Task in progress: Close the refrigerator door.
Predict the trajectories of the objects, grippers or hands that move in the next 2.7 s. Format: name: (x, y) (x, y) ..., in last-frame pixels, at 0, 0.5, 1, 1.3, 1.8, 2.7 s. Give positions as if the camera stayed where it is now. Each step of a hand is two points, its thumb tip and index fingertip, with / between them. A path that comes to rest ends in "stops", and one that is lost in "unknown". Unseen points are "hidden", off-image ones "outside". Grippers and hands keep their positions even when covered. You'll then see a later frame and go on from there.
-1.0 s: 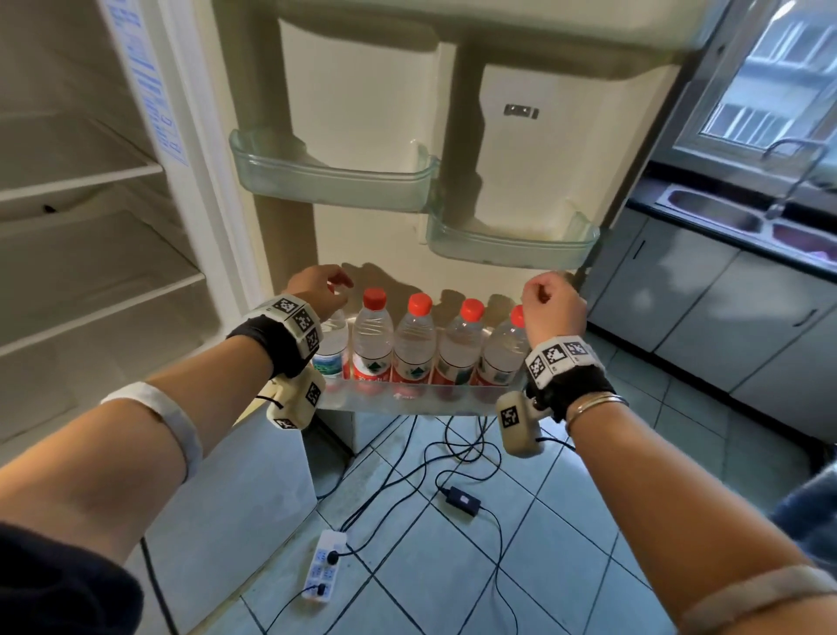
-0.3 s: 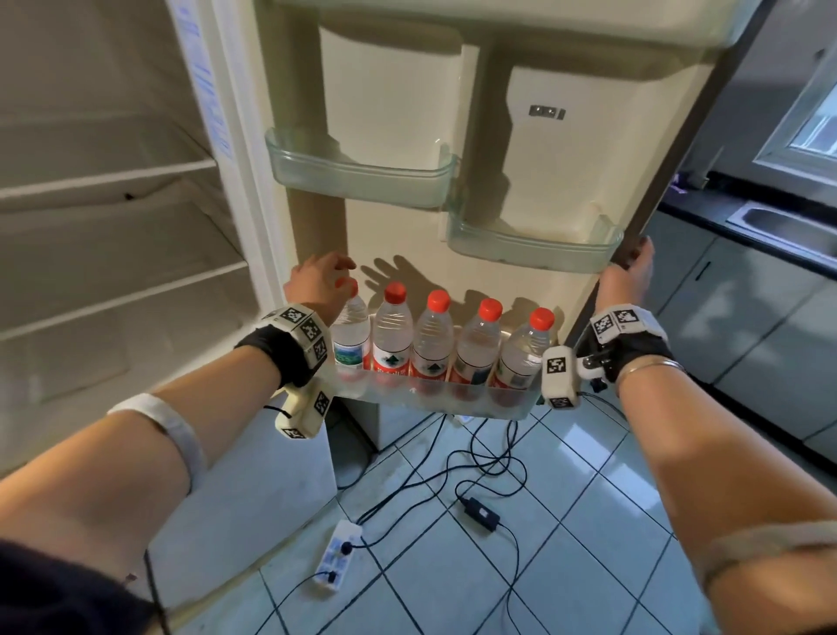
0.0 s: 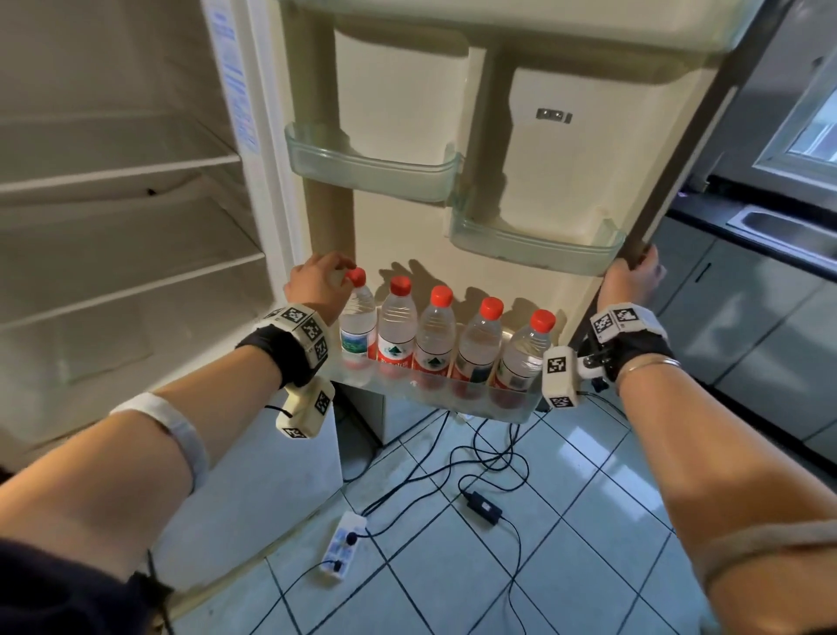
refrigerator door: (468, 190) (453, 241) (387, 292) (209, 312) (51, 228) (79, 157)
left hand: (348, 276)/(353, 266) (278, 359)/(287, 341) (124, 458)/(135, 426) outside outside outside
right hand: (619, 270)/(649, 250) (651, 311)/(679, 294) (475, 422)/(523, 368) (63, 553)/(241, 385) outside outside

